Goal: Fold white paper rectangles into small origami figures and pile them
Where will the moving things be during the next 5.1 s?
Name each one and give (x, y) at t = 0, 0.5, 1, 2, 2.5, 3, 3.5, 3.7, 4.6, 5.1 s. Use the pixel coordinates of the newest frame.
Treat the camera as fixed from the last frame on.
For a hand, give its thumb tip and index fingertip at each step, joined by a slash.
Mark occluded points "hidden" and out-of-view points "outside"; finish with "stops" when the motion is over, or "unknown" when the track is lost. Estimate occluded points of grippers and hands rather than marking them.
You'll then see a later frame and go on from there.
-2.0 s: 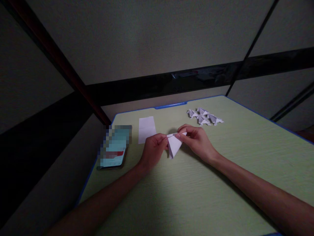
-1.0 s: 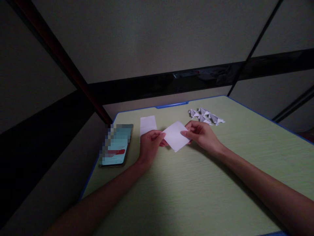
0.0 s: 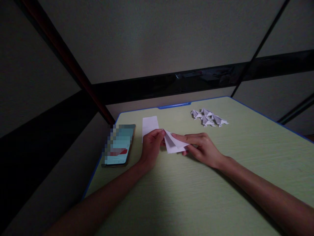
white origami paper sheet: (174, 144) (170, 144) (171, 144) (172, 148) (178, 139) (179, 136) (179, 135) (178, 135) (186, 151) (186, 151)
left hand: (166, 133)/(167, 135) (164, 130)/(165, 138) (171, 134)/(171, 138) (173, 135)/(174, 138) (177, 138)/(176, 140) (177, 137)/(178, 142) (179, 142)/(180, 146) (178, 141)/(179, 147) (182, 148)/(185, 152) (182, 148)/(184, 153)
right hand: (183, 145)/(170, 135) (182, 149)/(168, 142) (180, 150)/(167, 144) (172, 146)/(175, 158) (178, 136)/(179, 146) (178, 135)/(180, 145) (180, 132)/(182, 145) (180, 133)/(181, 146) (182, 143)/(187, 144) (182, 142)/(187, 143)

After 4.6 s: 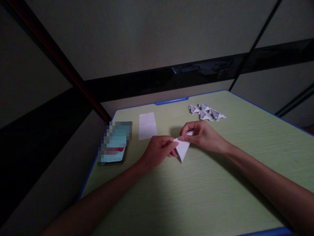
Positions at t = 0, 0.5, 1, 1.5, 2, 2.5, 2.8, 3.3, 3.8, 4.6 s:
white origami paper sheet: (183, 147) (183, 147) (181, 146) (178, 137) (182, 141) (180, 137) (175, 133) (169, 126) (173, 135) (178, 151)
left hand: (179, 143)/(182, 147) (179, 143)/(182, 149) (178, 143)/(178, 150) (174, 137)/(173, 146) (177, 141)/(177, 149) (176, 141)/(176, 150) (173, 137)/(173, 146) (168, 132)/(168, 139) (173, 137)/(175, 140) (178, 141)/(171, 152)
right hand: (179, 139)/(184, 139) (179, 138)/(184, 139) (177, 138)/(181, 136) (178, 128)/(184, 132) (185, 120)/(188, 132) (177, 129)/(187, 136) (173, 137)/(180, 142) (173, 136)/(179, 138) (180, 130)/(186, 136) (174, 132)/(182, 144)

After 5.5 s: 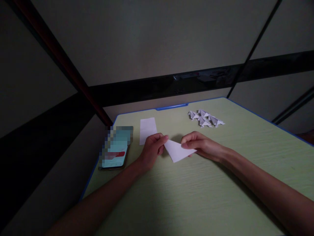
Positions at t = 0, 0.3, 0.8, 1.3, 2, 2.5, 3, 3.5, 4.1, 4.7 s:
white origami paper sheet: (177, 151) (179, 160) (170, 144) (180, 137) (190, 138) (180, 149) (184, 153) (183, 154) (204, 128) (186, 156)
left hand: (169, 137)/(163, 146) (175, 142)/(168, 151) (161, 133)/(160, 144) (172, 139)/(173, 144) (176, 148)/(176, 155) (176, 144)/(174, 153) (179, 146)/(174, 155) (178, 147)/(173, 157) (176, 149)/(178, 157) (183, 153)/(174, 162)
right hand: (181, 148)/(184, 153) (174, 150)/(181, 157) (187, 139)/(189, 144) (184, 130)/(189, 131) (190, 124)/(194, 133) (175, 139)/(179, 144) (180, 135)/(189, 146) (177, 137)/(185, 145) (204, 113)/(207, 121) (202, 117)/(201, 124)

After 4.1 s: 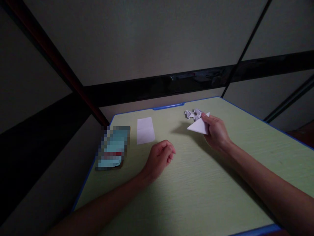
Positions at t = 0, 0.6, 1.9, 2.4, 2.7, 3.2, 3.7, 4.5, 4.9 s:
white origami paper sheet: (199, 126) (182, 154) (178, 146) (178, 151) (177, 154) (176, 154) (171, 150) (174, 146) (174, 140)
left hand: (173, 147)/(174, 154) (179, 151)/(170, 160) (174, 144)/(174, 148) (178, 146)/(174, 152) (177, 148)/(175, 151) (178, 149)/(175, 154) (171, 144)/(170, 149) (175, 146)/(167, 150) (173, 141)/(175, 141)
right hand: (199, 112)/(202, 119) (197, 115)/(196, 123) (179, 138)/(175, 135) (180, 147)/(176, 144) (180, 148)/(176, 143) (179, 148)/(175, 145) (170, 141)/(171, 141) (171, 137)/(175, 138) (175, 133)/(177, 135)

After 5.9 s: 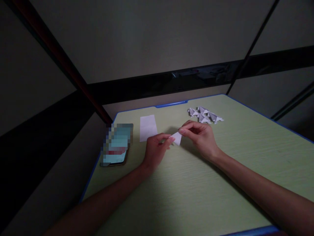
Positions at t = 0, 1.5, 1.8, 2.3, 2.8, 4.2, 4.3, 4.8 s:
left hand: (175, 139)/(176, 138) (172, 139)/(175, 131) (170, 140)/(173, 132) (170, 139)/(173, 136) (167, 139)/(171, 140) (175, 138)/(177, 144) (176, 138)/(178, 145) (176, 140)/(180, 146)
right hand: (179, 131)/(181, 133) (182, 147)/(175, 147) (181, 148)/(175, 148) (180, 153)/(177, 155) (178, 155)/(178, 158) (180, 131)/(181, 133) (179, 131)/(181, 134) (182, 129)/(183, 131)

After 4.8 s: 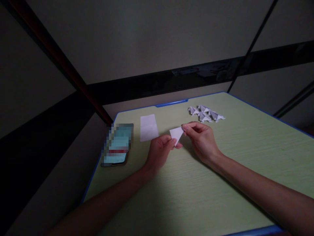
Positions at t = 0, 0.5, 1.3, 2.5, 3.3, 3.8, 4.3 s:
left hand: (176, 139)/(180, 145) (175, 141)/(176, 151) (175, 137)/(164, 149) (168, 132)/(168, 143) (170, 135)/(169, 148) (174, 135)/(173, 146) (175, 137)/(176, 144)
right hand: (182, 127)/(184, 130) (179, 133)/(178, 136) (175, 133)/(181, 140) (179, 130)/(182, 142) (177, 140)/(173, 136) (177, 133)/(187, 138) (175, 138)/(182, 136)

